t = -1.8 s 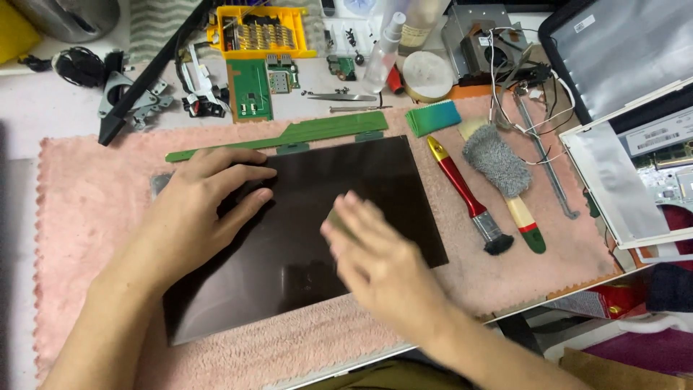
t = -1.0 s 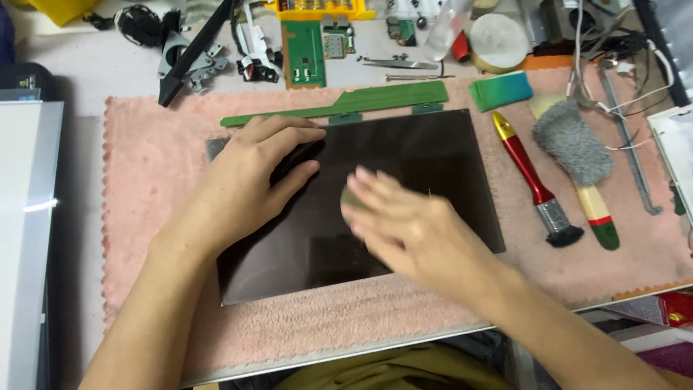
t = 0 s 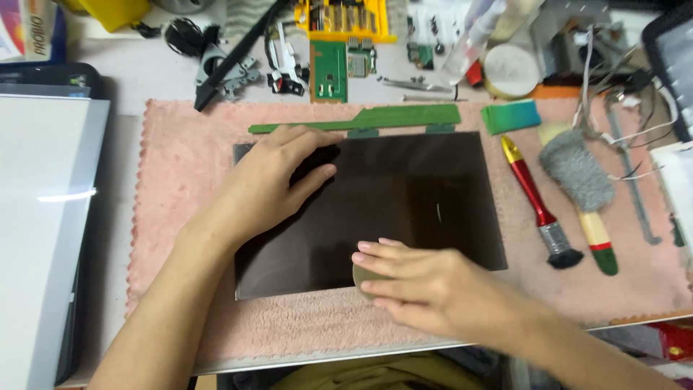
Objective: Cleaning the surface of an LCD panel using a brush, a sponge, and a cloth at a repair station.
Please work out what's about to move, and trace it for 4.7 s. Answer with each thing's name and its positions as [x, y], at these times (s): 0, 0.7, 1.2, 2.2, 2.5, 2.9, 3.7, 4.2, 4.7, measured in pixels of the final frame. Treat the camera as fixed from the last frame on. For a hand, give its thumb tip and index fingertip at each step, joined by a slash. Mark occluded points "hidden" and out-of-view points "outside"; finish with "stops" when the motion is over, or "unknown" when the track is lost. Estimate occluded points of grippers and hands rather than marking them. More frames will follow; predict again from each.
round olive-green sponge pad: [370, 276] [392, 272] [416, 244] [457, 195] [468, 255] [350, 265] [487, 253] [346, 228] [419, 225]
left hand: [333, 170]/[341, 138] [379, 161]/[356, 151] [399, 168]/[393, 157] [422, 187]/[421, 158] [420, 193]/[422, 163] [250, 208]/[242, 205] [231, 225]/[228, 224] [209, 222]/[220, 198] [215, 228]/[211, 188]
right hand: [376, 309]/[356, 284] [387, 298]/[373, 282] [407, 170]/[399, 153] [448, 217]/[439, 194] [457, 287]/[452, 256] [343, 288]/[329, 271] [470, 265]/[464, 256] [337, 252]/[319, 225] [401, 249]/[391, 236]

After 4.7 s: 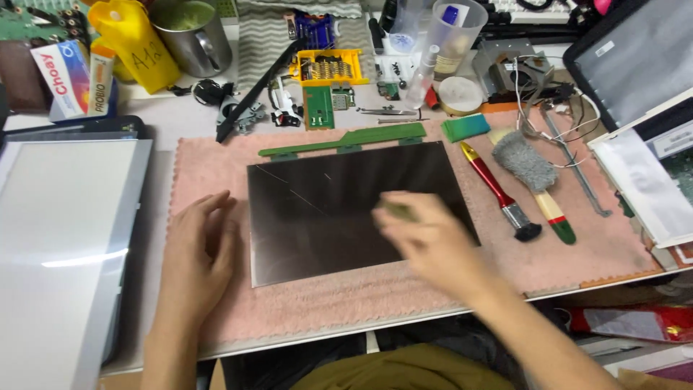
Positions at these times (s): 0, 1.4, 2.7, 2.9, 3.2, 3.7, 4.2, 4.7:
round olive-green sponge pad: [398, 212] [424, 183] [502, 134] [504, 150] [442, 144] [453, 220] [530, 223] [462, 219]
left hand: [232, 228]/[229, 194] [268, 243]/[228, 178] [337, 248]/[332, 207] [390, 263]/[392, 236] [426, 258]/[419, 250] [416, 256]/[417, 240] [417, 252]/[416, 229] [455, 244]/[442, 205]
right hand: [386, 234]/[378, 225] [421, 190]/[411, 171] [524, 120]/[505, 114] [501, 146]/[488, 131] [440, 158]/[425, 140] [464, 254]/[442, 215] [556, 226]/[524, 216] [480, 215]/[447, 211]

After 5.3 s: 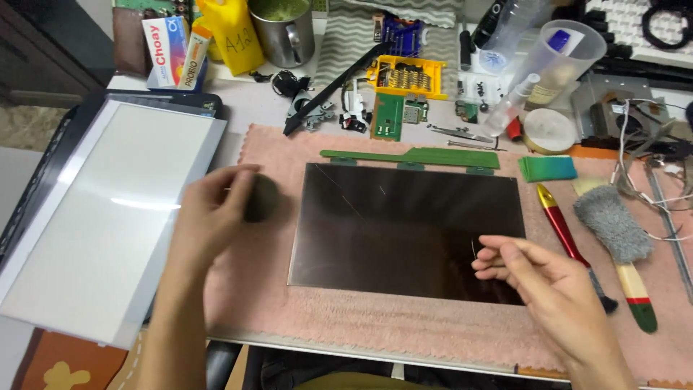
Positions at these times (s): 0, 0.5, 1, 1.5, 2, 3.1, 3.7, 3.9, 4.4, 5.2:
round olive-green sponge pad: [257, 198] [274, 186] [274, 186] [245, 185] [318, 194] [309, 189] [314, 193] [304, 196] [300, 189] [301, 208]
left hand: [249, 174]/[260, 171] [293, 180]/[297, 178] [319, 198]/[302, 222] [265, 206]/[243, 128] [277, 183]/[265, 130] [302, 168]/[302, 147] [312, 173]/[316, 156] [300, 167]/[305, 142] [274, 156]/[297, 139] [275, 158]/[301, 146]
right hand: [504, 247]/[479, 240] [569, 233]/[552, 224] [624, 237]/[617, 224] [441, 238]/[432, 230] [321, 224]/[318, 197] [308, 199]/[305, 173] [316, 199]/[311, 177] [314, 207]/[308, 177] [308, 199]/[308, 168] [319, 226]/[309, 202]

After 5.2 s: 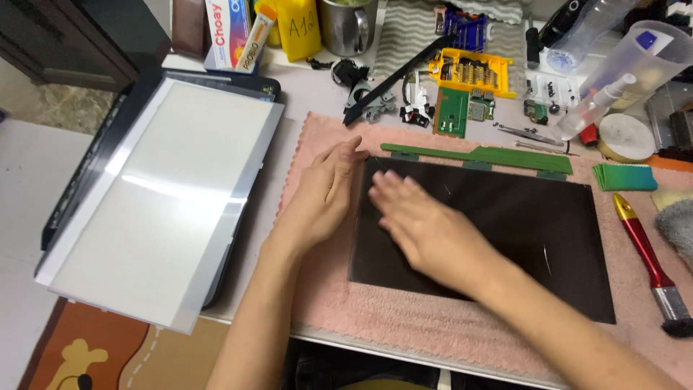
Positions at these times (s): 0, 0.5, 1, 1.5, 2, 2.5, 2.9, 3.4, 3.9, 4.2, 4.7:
round olive-green sponge pad: [381, 203] [386, 195] [395, 207] [404, 220] [413, 233] hidden hidden hidden hidden [422, 190] [417, 207]
left hand: [349, 149]/[366, 139] [349, 150]/[369, 141] [348, 151]/[367, 143] [352, 152]/[365, 143] [353, 153]/[363, 141] [352, 153]/[365, 141] [348, 156]/[369, 155] [350, 151]/[370, 155] [353, 150]/[373, 152] [361, 159]/[374, 154] [378, 198]/[384, 170]
right hand: [382, 224]/[370, 198] [387, 213]/[374, 182] [370, 270]/[353, 243] [387, 300]/[358, 267] [424, 253]/[398, 221] [393, 241]/[370, 211] [384, 247]/[361, 217] [404, 225]/[380, 195] [394, 206]/[377, 177] [426, 211]/[414, 175] [419, 230]/[402, 192]

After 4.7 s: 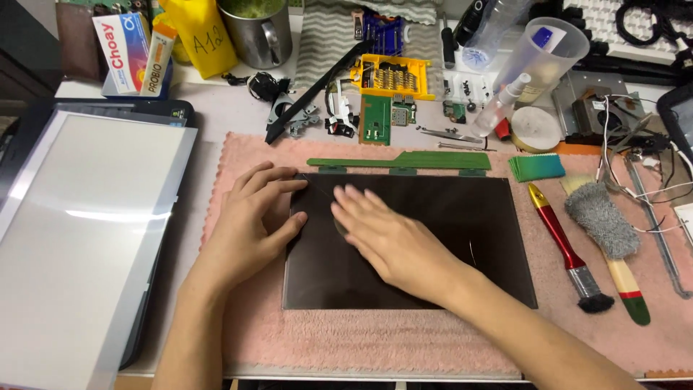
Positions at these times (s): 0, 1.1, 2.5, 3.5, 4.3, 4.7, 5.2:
round olive-green sponge pad: [345, 220] [369, 247] [414, 247] [378, 250] [404, 226] [413, 220] [438, 254]
left hand: [304, 217]/[307, 187] [306, 216]/[308, 185] [318, 209]/[320, 192] [343, 233]/[319, 187] stops
right hand: [349, 243]/[329, 207] [372, 268]/[353, 242] [426, 271]/[403, 246] [389, 271]/[366, 245] [412, 240]/[391, 216] [421, 242]/[401, 212] [453, 274]/[427, 251]

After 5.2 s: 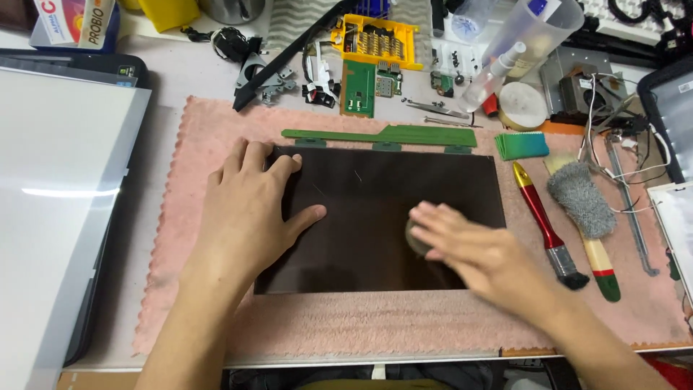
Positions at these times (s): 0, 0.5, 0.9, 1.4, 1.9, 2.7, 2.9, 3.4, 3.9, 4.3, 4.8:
round olive-green sponge pad: [421, 235] [443, 237] [465, 244] [458, 193] [468, 176] [485, 260] [363, 260] [289, 266] [505, 265] [428, 260] [325, 229]
left hand: [322, 212]/[294, 161] [322, 212]/[293, 162] [323, 212]/[294, 162] [322, 213]/[293, 163] [319, 213]/[292, 163] [283, 185]/[283, 147] [260, 174]/[269, 174] [263, 181]/[276, 152] [265, 187]/[273, 152] [267, 170]/[270, 155] [265, 173]/[274, 151]
right hand: [436, 255]/[410, 232] [456, 259]/[432, 239] [476, 269]/[457, 238] [457, 216]/[447, 184] [461, 192]/[463, 162] [476, 287]/[485, 242] [363, 289]/[355, 249] [275, 301]/[264, 283] [492, 287]/[495, 266] [412, 274]/[406, 250] [318, 249]/[304, 238]

